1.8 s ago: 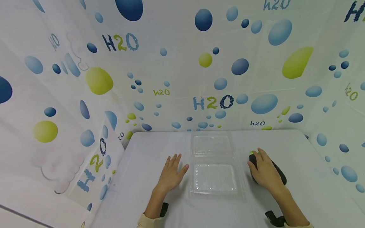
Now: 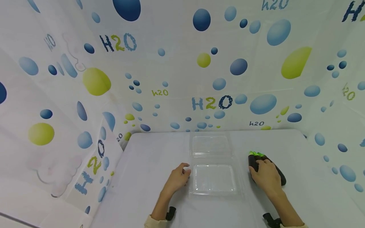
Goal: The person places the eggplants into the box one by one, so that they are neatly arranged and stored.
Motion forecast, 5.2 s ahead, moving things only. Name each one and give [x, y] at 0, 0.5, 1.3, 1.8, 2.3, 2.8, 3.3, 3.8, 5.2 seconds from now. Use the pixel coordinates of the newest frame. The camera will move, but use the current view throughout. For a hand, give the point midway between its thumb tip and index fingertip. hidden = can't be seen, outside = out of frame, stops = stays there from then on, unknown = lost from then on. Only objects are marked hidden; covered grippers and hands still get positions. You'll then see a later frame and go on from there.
dark purple eggplant with green stem: [254, 165] [251, 165] [248, 166] [249, 164] [250, 161] [248, 156] [245, 153] [239, 150] [222, 153]
right hand: [249, 165] [247, 165] [245, 167] [246, 165] [246, 161] [245, 157] [242, 155] [238, 152] [222, 155]

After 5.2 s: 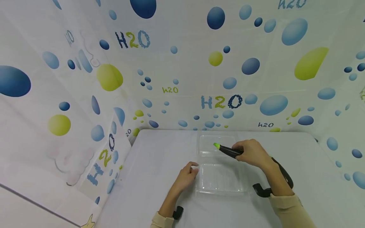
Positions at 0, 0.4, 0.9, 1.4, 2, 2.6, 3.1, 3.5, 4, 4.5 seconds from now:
dark purple eggplant with green stem: [232, 152] [228, 152] [224, 155] [220, 159] [219, 163] [219, 166] stops
right hand: [230, 154] [227, 153] [223, 156] [219, 159] [217, 163] [217, 166] [218, 166] [217, 166] [217, 163] [218, 159]

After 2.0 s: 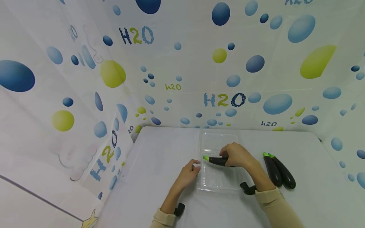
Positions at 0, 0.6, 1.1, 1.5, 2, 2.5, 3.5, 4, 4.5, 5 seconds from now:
right hand: [219, 161] [219, 164] [220, 165] [220, 164] [219, 161] [220, 157] [236, 157] [248, 159] [260, 162] [266, 167]

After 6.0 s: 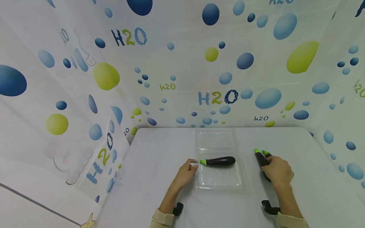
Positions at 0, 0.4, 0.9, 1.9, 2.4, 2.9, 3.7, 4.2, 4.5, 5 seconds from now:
dark purple eggplant with green stem: [264, 163] [263, 163] [262, 158] [256, 146] [251, 141] [244, 140] [236, 139] [229, 142] [225, 144] [221, 148]
right hand: [262, 165] [261, 164] [261, 161] [256, 149] [251, 144] [244, 142] [238, 142] [231, 143] [226, 145] [222, 149]

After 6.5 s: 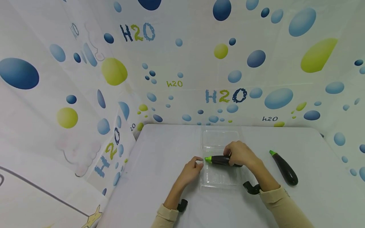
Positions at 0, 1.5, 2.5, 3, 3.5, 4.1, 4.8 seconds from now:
dark purple eggplant with green stem: [223, 160] [225, 167] stops
right hand: [223, 160] [225, 166] [224, 166] [225, 164] [229, 155] [243, 150] [260, 153]

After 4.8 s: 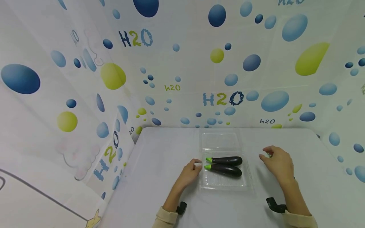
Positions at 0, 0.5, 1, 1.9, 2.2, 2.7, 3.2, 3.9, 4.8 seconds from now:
dark purple eggplant with green stem: [281, 167] [281, 167] [281, 167] [281, 167] [282, 165] [282, 162] [281, 157] [276, 153] [266, 148]
right hand: [257, 154] [272, 157] [276, 161] [278, 164] [277, 163] [278, 160] [277, 156] [272, 152] [262, 149]

